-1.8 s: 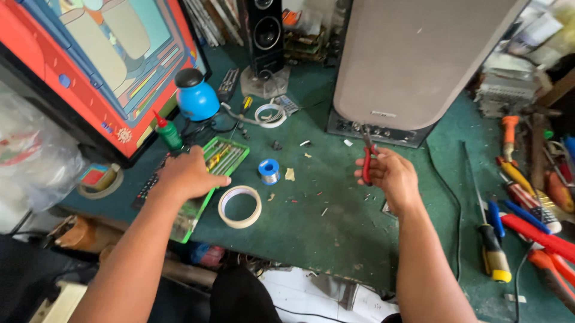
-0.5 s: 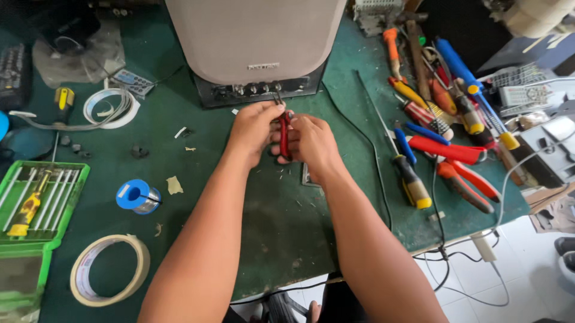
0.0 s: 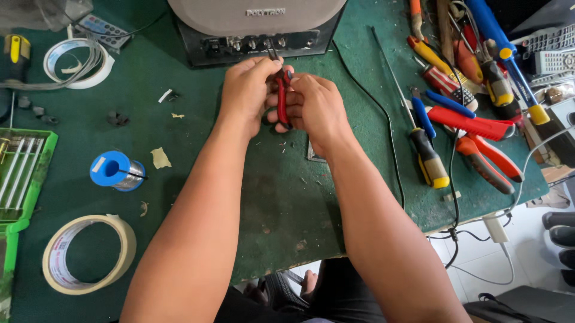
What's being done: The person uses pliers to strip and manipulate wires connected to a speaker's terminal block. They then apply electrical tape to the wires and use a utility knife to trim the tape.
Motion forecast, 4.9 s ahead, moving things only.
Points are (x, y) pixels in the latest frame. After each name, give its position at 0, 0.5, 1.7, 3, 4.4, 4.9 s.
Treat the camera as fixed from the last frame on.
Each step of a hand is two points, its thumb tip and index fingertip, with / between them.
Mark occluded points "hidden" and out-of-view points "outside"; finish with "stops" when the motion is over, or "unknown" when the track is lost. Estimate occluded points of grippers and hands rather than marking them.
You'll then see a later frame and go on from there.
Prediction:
small red-handled needle-nose pliers: (282, 92) (279, 85) (281, 77) (264, 88) (263, 84) (249, 94)
left hand: (278, 60)/(283, 69) (277, 58)/(285, 67) (280, 55)/(278, 53) (266, 65)/(270, 66) (262, 63)/(266, 60) (245, 73)/(249, 74)
right hand: (293, 83)/(277, 89) (291, 79)/(282, 90) (293, 78)/(281, 78) (271, 83)/(259, 85) (275, 81)/(257, 86) (255, 89)/(245, 91)

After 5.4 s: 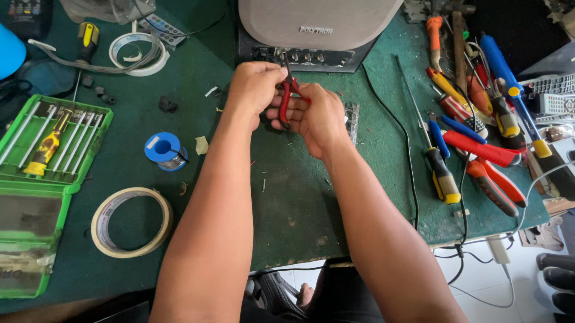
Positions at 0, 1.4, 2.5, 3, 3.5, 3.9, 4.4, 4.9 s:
small red-handled needle-nose pliers: (288, 92) (299, 99) (329, 94) (330, 92) (383, 98) (395, 89) (404, 97) (404, 97)
black rectangular control faceplate: (350, 124) (350, 124) (350, 124) (350, 124) (350, 124) (350, 124) (342, 118) (334, 105)
left hand: (287, 73)/(290, 70) (295, 78)/(294, 83) (327, 75)/(328, 77) (330, 74)/(329, 75) (322, 72)/(316, 80) (332, 102)/(329, 103) (347, 133)/(332, 115) (336, 118)/(336, 100)
right hand: (298, 88)/(282, 90) (308, 92)/(300, 96) (341, 86)/(329, 91) (340, 88)/(327, 99) (394, 96)/(377, 85) (383, 90)/(406, 80) (356, 114)/(369, 90) (350, 109)/(362, 95)

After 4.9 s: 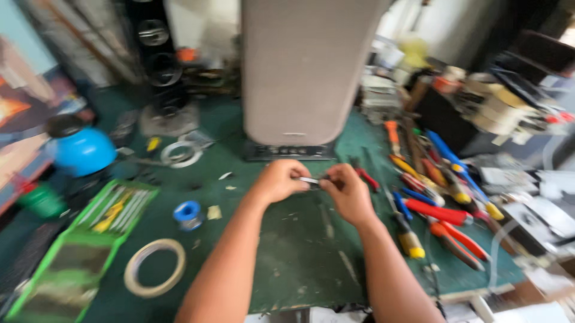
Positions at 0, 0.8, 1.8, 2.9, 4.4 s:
black rectangular control faceplate: (312, 182) (309, 192) (321, 176) (329, 160) (300, 158)
left hand: (307, 188)/(308, 177) (310, 191)/(309, 185) (306, 186)/(304, 173) (290, 169)/(293, 151) (238, 140)/(237, 136)
right hand: (322, 183)/(329, 173) (313, 194)/(314, 191) (329, 179)/(329, 175) (343, 172)/(346, 167) (329, 154)/(329, 144)

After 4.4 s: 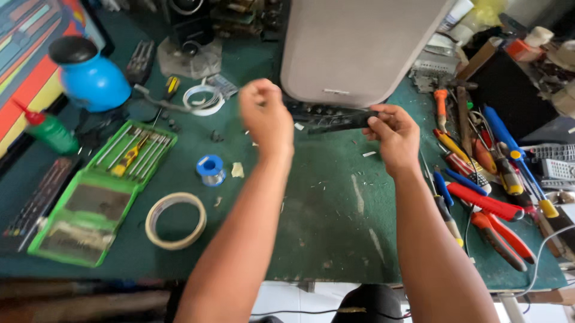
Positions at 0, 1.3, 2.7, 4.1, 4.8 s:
black rectangular control faceplate: (342, 121) (340, 125) (316, 170) stops
small narrow white tape strip: hidden hidden (336, 159) (307, 146) (306, 150)
left hand: (270, 90)/(269, 85) (251, 129)/(247, 140) (329, 158)/(336, 167) (303, 147)/(302, 138) (303, 148)/(301, 146)
right hand: (372, 120)/(375, 108) (372, 127)/(372, 119) (340, 153)/(331, 140) (320, 149)/(315, 141) (310, 152)/(310, 148)

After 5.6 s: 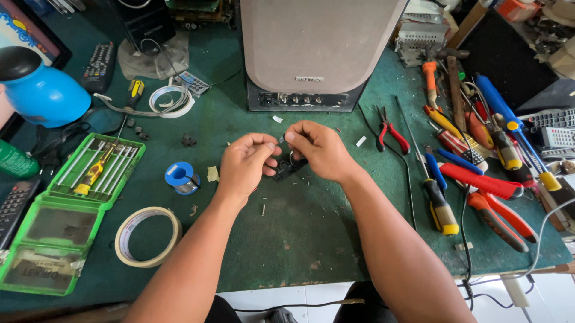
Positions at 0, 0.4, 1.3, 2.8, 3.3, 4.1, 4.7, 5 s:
thin white tape roll: (171, 101) (171, 101) (171, 101) (124, 53) (297, 119) (292, 145) (299, 148) (297, 148)
left hand: (273, 145)/(275, 143) (278, 146)/(275, 144) (253, 137)/(255, 131) (106, 40)/(107, 49) (297, 141)/(296, 135) (295, 152)/(294, 145) (300, 156)/(304, 145) (299, 154)/(304, 143)
right hand: (289, 137)/(287, 143) (287, 142)/(286, 142) (296, 136)/(296, 130) (301, 130)/(301, 126) (316, 130)/(318, 105) (309, 137)/(310, 138) (307, 138)/(310, 136) (310, 135)/(310, 131)

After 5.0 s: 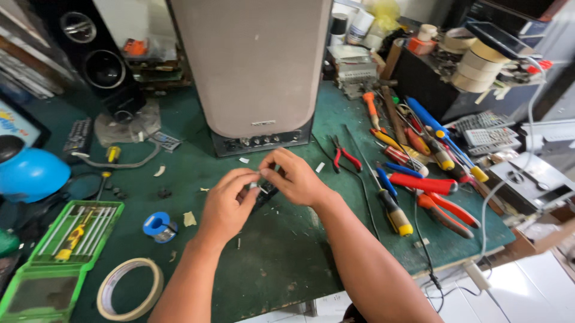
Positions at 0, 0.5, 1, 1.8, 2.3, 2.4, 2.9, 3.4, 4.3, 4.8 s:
thin white tape roll: (254, 184) (238, 184) (234, 181) (239, 191) (245, 195) (247, 196) (250, 201) (221, 187) (205, 196) (205, 196)
red utility knife: (423, 184) (423, 184) (417, 180) (436, 162) (303, 181) (296, 179) (289, 180) (336, 209) (344, 205) (344, 205)
small square piece of white tape: hidden hidden hidden hidden hidden hidden hidden (220, 164) (242, 171) (244, 136)
left hand: (257, 189)/(260, 179) (242, 175)/(238, 160) (234, 175)/(225, 155) (242, 185)/(235, 163) (251, 194)/(242, 166) (253, 195)/(245, 168) (259, 200)/(254, 171) (226, 192)/(219, 151) (241, 192)/(231, 148) (215, 150)/(197, 138)
right hand: (263, 171)/(263, 168) (281, 146)/(280, 142) (411, 191)/(412, 184) (417, 175)/(423, 158) (293, 192)/(284, 174) (286, 190)/(278, 173) (281, 189)/(273, 174) (324, 223)/(315, 207) (246, 173)/(247, 170) (248, 137)/(247, 134)

